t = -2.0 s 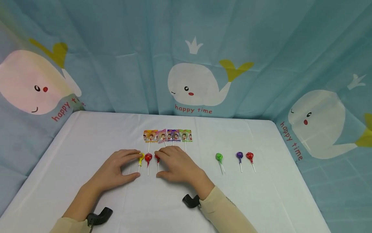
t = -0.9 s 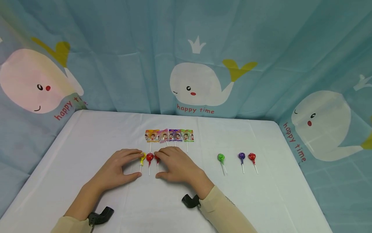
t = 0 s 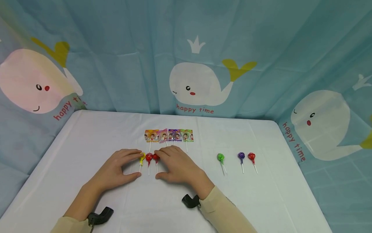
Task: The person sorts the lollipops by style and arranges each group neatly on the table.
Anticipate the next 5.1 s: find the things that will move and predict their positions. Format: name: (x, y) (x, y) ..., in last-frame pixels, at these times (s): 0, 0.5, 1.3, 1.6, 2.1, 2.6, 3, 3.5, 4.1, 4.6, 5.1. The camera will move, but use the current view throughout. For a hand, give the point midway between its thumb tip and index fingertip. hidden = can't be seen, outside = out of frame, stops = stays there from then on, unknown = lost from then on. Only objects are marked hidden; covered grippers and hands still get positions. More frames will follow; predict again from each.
right hand: (151, 165) (152, 164) (162, 163) (166, 163) (172, 163) (178, 164) (183, 163) (190, 163) (198, 162) (203, 162) (207, 161)

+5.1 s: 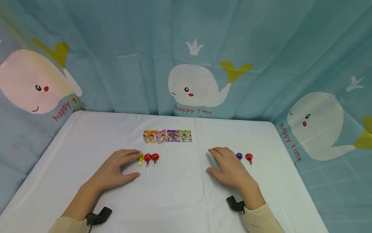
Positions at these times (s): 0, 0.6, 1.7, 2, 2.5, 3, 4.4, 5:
green round lollipop: (219, 159) (219, 159) (219, 161) (218, 161) (215, 160) (210, 158) (186, 153) (179, 152)
right hand: (205, 161) (211, 163) (213, 166) (213, 166) (210, 165) (203, 163) (179, 157) (172, 158)

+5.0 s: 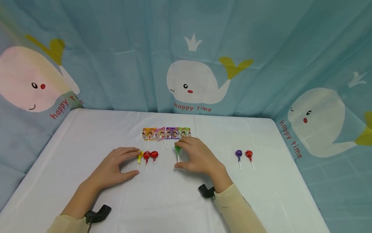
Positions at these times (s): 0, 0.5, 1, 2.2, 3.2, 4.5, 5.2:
green round lollipop: (178, 151) (172, 151) (167, 154) (162, 158) stops
right hand: (171, 157) (165, 157) (161, 159) (155, 164) (154, 165) (167, 159) (181, 159)

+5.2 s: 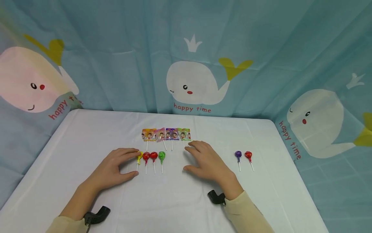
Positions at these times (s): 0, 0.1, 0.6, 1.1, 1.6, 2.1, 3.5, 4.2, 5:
right hand: (180, 160) (182, 160) (193, 158) (203, 157) (214, 157) (222, 158) (234, 162) (234, 162) (230, 162)

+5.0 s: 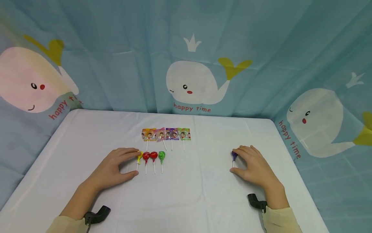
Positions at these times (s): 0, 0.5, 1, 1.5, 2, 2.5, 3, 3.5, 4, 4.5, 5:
purple round lollipop: (234, 157) (230, 156) (223, 155) (214, 153) (208, 152) (202, 151) (194, 152) (189, 152) (185, 153) (179, 154) (174, 156)
right hand: (229, 161) (226, 161) (217, 159) (209, 158) (203, 157) (196, 157) (188, 157) (183, 157) (178, 157) (173, 160) (168, 161)

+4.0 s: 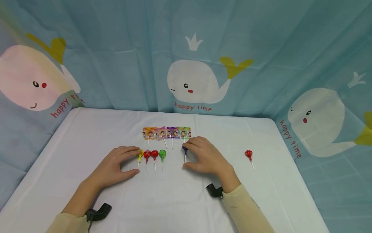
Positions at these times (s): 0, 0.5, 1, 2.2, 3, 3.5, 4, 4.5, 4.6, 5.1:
purple round lollipop: (185, 151) (180, 153) (174, 155) (171, 157) stops
right hand: (179, 156) (174, 158) (168, 160) (164, 162) (164, 162) (166, 160) (170, 159) (175, 158) (175, 158) (182, 157)

